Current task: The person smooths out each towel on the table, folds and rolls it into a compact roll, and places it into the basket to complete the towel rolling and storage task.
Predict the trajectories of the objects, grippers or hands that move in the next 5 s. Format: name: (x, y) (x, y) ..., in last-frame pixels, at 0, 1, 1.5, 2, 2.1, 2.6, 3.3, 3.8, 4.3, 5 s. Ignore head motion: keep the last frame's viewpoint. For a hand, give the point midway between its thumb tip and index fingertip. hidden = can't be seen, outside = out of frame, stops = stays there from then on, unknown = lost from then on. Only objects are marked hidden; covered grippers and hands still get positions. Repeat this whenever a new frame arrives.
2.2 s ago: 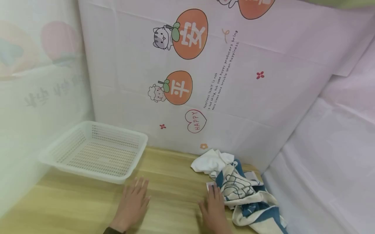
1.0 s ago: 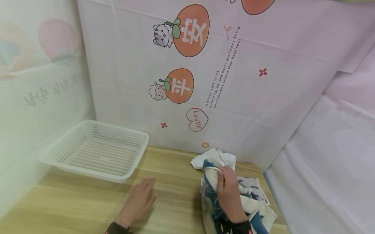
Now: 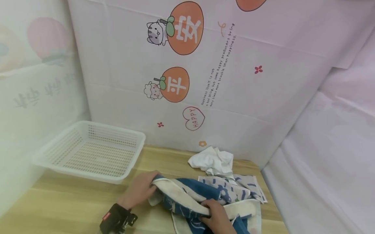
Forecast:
blue and cream Doraemon towel: (200, 203) (199, 171) (187, 202) (187, 205) (186, 205) (183, 205) (184, 210) (184, 210) (195, 208) (199, 205)
left hand: (162, 181) (142, 155) (138, 218) (149, 191) (149, 184) (148, 186) (153, 184) (154, 173) (151, 175) (152, 160)
right hand: (202, 212) (259, 178) unknown

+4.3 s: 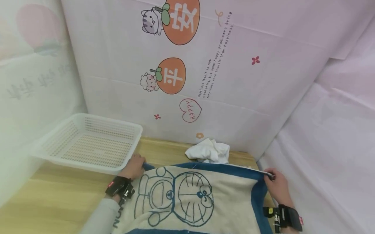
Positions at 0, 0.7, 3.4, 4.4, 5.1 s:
left hand: (148, 167) (149, 152) (120, 187) (153, 154) (158, 171)
right hand: (267, 174) (275, 168) (276, 215) (242, 173) (247, 188)

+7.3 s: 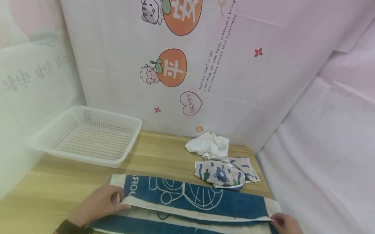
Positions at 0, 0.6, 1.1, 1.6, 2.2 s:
blue and cream Doraemon towel: (187, 205) (189, 205) (195, 201) (195, 193) (196, 193)
left hand: (131, 202) (136, 177) (138, 174) (143, 170) (136, 196)
right hand: (274, 223) (267, 199) (276, 192) (270, 184) (263, 207)

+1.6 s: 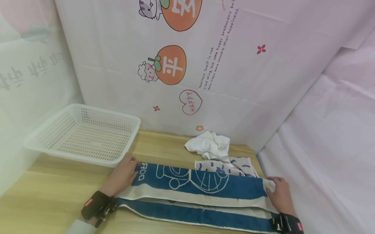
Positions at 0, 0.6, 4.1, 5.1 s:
blue and cream Doraemon towel: (195, 194) (195, 194) (195, 198) (170, 193)
left hand: (142, 170) (133, 197) (118, 193) (178, 190)
right hand: (271, 186) (263, 209) unknown

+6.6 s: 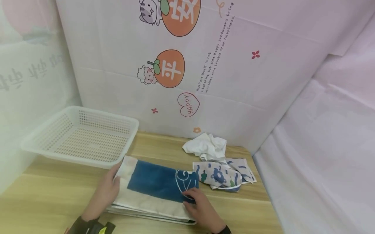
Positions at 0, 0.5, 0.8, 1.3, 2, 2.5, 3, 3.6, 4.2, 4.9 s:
blue and cream Doraemon towel: (155, 189) (154, 192) (156, 192) (155, 189) (157, 189) (166, 186) (167, 182) (167, 179) (168, 178) (168, 182)
left hand: (125, 168) (115, 182) (126, 185) (143, 186) (158, 197) (162, 178) (165, 219) (167, 210) (167, 205) (164, 203)
right hand: (186, 199) (190, 199) (192, 195) (188, 197) (186, 211) (173, 220) (172, 225) (170, 208) (174, 210) (174, 206)

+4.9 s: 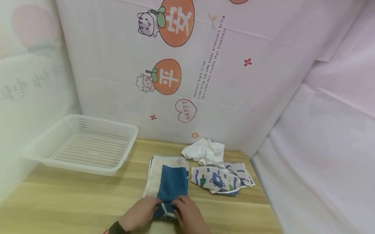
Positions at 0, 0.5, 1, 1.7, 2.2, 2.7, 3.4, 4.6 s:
blue and cream Doraemon towel: (167, 186) (167, 183) (167, 190) (167, 193) (165, 195) (164, 194) (165, 197) (166, 184)
left hand: (164, 207) (166, 208) (165, 211) (165, 204) (165, 197) (164, 203) (165, 192) (170, 183)
right hand: (174, 210) (175, 205) (174, 209) (175, 201) (174, 207) (173, 197) (172, 199) (169, 183)

